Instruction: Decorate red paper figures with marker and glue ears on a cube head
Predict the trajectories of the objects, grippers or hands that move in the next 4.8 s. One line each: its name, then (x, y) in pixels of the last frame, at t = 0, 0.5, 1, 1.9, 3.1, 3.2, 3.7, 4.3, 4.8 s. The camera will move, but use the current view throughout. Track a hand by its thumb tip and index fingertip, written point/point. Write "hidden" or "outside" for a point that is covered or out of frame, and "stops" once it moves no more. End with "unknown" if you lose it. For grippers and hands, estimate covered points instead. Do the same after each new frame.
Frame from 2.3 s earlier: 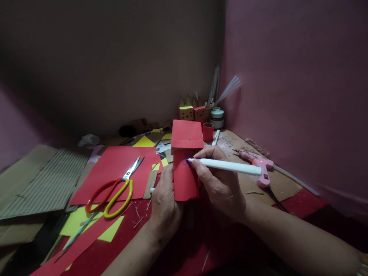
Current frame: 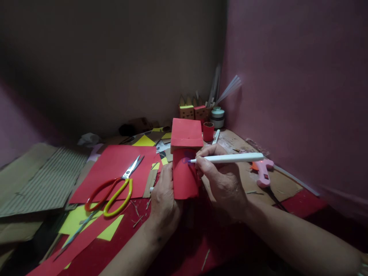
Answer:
white marker with purple tip: (226, 159) (226, 160) (227, 163) (226, 161) (224, 162) (224, 163) (225, 163) (238, 159) (242, 159)
left hand: (186, 172)/(184, 169) (184, 173)/(182, 166) (184, 175)/(182, 167) (185, 175)/(182, 167) (185, 174)/(182, 167) (186, 174)/(183, 167) (186, 174)/(182, 165) (184, 171)/(181, 166) (182, 166)/(181, 160)
right hand: (197, 157)/(199, 161) (196, 159)/(198, 162) (195, 161)/(196, 161) (194, 160)/(196, 161) (192, 162)/(194, 162) (193, 162)/(194, 163) (194, 162)/(195, 163) (206, 153)/(205, 153) (213, 147)/(204, 150)

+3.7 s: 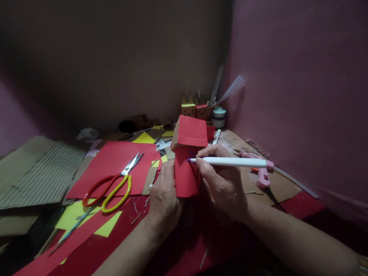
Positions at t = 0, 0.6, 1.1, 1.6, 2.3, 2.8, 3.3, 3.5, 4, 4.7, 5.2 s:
white marker with purple tip: (227, 162) (242, 158) (245, 158) (237, 164) (238, 162) (238, 161) (238, 162) stops
left hand: (186, 172)/(183, 163) (185, 169)/(181, 164) (183, 164)/(182, 158) (190, 164)/(188, 157) (191, 168)/(185, 161) (190, 169)/(186, 160) (189, 172)/(186, 161) stops
right hand: (196, 160)/(197, 161) (208, 151)/(207, 151) (216, 145)/(206, 148) (203, 159)/(205, 155) (203, 157)/(205, 155) (203, 155)/(205, 154) (203, 155)/(204, 153) (204, 154)/(205, 154) (205, 154)/(206, 155) (206, 155)/(207, 157) (207, 155)/(208, 159)

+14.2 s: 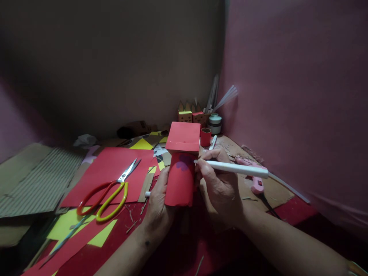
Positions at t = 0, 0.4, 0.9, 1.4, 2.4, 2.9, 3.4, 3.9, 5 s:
white marker with purple tip: (231, 167) (231, 167) (231, 167) (232, 167) (231, 165) (230, 165) (232, 168) (227, 181) (242, 172)
left hand: (185, 176)/(182, 165) (183, 177)/(181, 166) (184, 178)/(182, 167) (185, 177)/(183, 166) (183, 176)/(182, 164) (183, 176)/(182, 167) (184, 177)/(182, 166) (180, 175)/(178, 169) (149, 178)/(129, 148)
right hand: (199, 161)/(201, 165) (199, 160)/(201, 165) (199, 160)/(201, 161) (200, 160)/(201, 159) (200, 159)/(201, 164) (199, 159)/(201, 161) (200, 161)/(200, 162) (196, 166)/(195, 166) (214, 162)/(217, 156)

